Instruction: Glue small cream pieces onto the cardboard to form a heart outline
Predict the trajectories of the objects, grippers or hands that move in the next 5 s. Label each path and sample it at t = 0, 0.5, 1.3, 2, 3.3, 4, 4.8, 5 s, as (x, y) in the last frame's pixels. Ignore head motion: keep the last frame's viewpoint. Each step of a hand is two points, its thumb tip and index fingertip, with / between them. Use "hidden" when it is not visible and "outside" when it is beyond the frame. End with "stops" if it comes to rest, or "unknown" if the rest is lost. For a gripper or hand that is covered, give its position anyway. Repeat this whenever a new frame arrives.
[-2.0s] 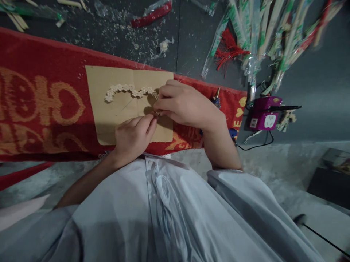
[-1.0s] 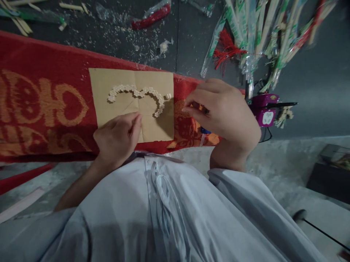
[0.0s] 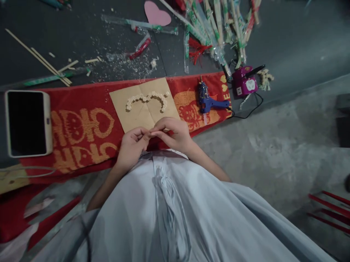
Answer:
left hand: (154, 132)/(151, 139) (141, 102)/(144, 101) (160, 97)/(166, 101) (168, 97)/(165, 99) (163, 92)/(166, 95) (164, 93)/(165, 96) (162, 100)/(160, 102) (157, 110)/(158, 110)
right hand: (151, 133)/(153, 136) (187, 115)/(188, 120) (187, 116)/(184, 116) (173, 113)/(171, 116) (192, 106)/(185, 112) (188, 101)/(185, 102) (177, 107)/(177, 112) (170, 113)/(169, 104)

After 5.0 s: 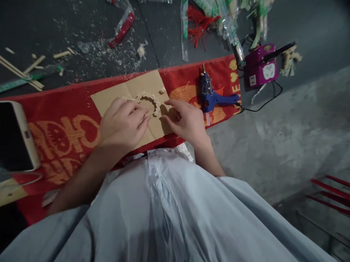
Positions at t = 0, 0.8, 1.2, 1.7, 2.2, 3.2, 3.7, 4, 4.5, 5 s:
left hand: (147, 117)/(149, 114) (115, 123)/(107, 112) (122, 127)/(115, 117) (119, 128)/(115, 118) (117, 126)/(116, 118) (119, 125)/(116, 119) stops
right hand: (165, 116)/(164, 105) (156, 117)/(158, 104) (156, 117)/(160, 106) (156, 116)/(158, 104) (157, 116)/(157, 102) stops

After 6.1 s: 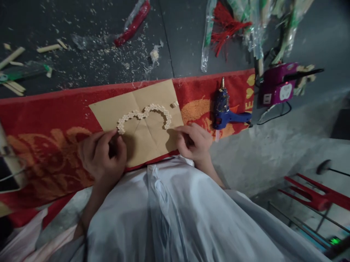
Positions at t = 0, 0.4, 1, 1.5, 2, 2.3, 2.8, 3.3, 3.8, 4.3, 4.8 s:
left hand: (120, 140)/(118, 130) (118, 139)/(114, 129) (117, 139)/(116, 130) (115, 141)/(116, 130) (116, 142)/(117, 131) (116, 142)/(117, 131) (116, 142)/(117, 132) (115, 144)/(120, 137) (113, 146)/(120, 140) (115, 155)/(126, 148) (104, 165)/(116, 158)
right hand: (180, 135)/(172, 131) (172, 141)/(163, 131) (171, 139)/(163, 129) (174, 141)/(177, 147) (176, 139)/(183, 150) (176, 139)/(182, 149) (175, 138)/(182, 148) (174, 138)/(181, 148) (177, 138)/(183, 150) (172, 92)/(169, 89) (156, 59)/(150, 60)

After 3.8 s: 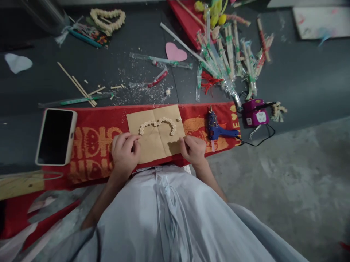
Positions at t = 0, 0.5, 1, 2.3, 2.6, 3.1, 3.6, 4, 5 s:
small cream flower-shaped piece: (168, 92) (168, 92) hidden (140, 98) (140, 96) (134, 94) (138, 96) (138, 99) hidden
left hand: (135, 141)/(140, 138) (137, 143)/(145, 141) (130, 146)/(138, 144) (139, 97)/(135, 100) (135, 94)/(133, 97) (130, 89)/(129, 93) (135, 100)/(129, 89) (135, 105)/(132, 87) (103, 61)/(105, 60)
right hand: (180, 139)/(185, 150) (178, 110)/(177, 109) (170, 93)/(167, 94) (140, 96)/(138, 100) (141, 95)/(141, 99) (158, 83)/(157, 84) (148, 89)/(142, 90) (143, 97)/(135, 101) (159, 81)/(153, 81)

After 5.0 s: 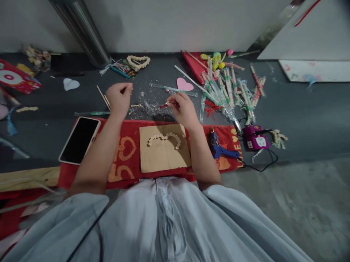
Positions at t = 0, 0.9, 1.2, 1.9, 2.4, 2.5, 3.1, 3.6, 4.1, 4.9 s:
small cream flower-shaped piece: hidden hidden (158, 130) (147, 146) (150, 155) (151, 157) (152, 159) (152, 154) (153, 151) (154, 150)
left hand: (131, 87)/(133, 86) (155, 126)/(158, 122) (158, 134)/(157, 131) (146, 147)/(146, 144) (146, 159)/(147, 158) (147, 161)/(148, 160) (149, 160)/(151, 160) (144, 150)/(148, 148) (144, 146)/(152, 143) (144, 144)/(150, 141)
right hand: (171, 104)/(167, 103) (167, 125)/(163, 120) (161, 131)/(152, 128) (151, 147)/(145, 144) (150, 157)/(147, 153) (151, 160)/(148, 156) (152, 161)/(152, 157) (151, 156)/(152, 153) (154, 154)/(153, 152) (153, 153)/(153, 149)

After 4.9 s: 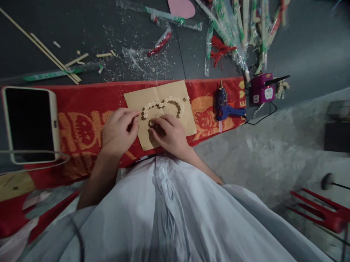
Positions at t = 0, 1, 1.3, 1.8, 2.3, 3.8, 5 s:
small cream flower-shaped piece: (150, 124) (151, 123) (151, 123) (151, 122) (151, 123) (149, 122) (152, 137)
left hand: (135, 119)/(142, 113) (135, 119)/(142, 114) (136, 121)/(144, 115) (136, 122)/(144, 115) (135, 122)/(144, 114) (139, 124)/(142, 120) (151, 137)/(150, 138)
right hand: (151, 129)/(149, 123) (152, 125)/(153, 124) (151, 124)/(153, 124) (150, 124)/(151, 123) (150, 125)/(151, 123) (148, 125)/(150, 123) (156, 139)/(153, 137)

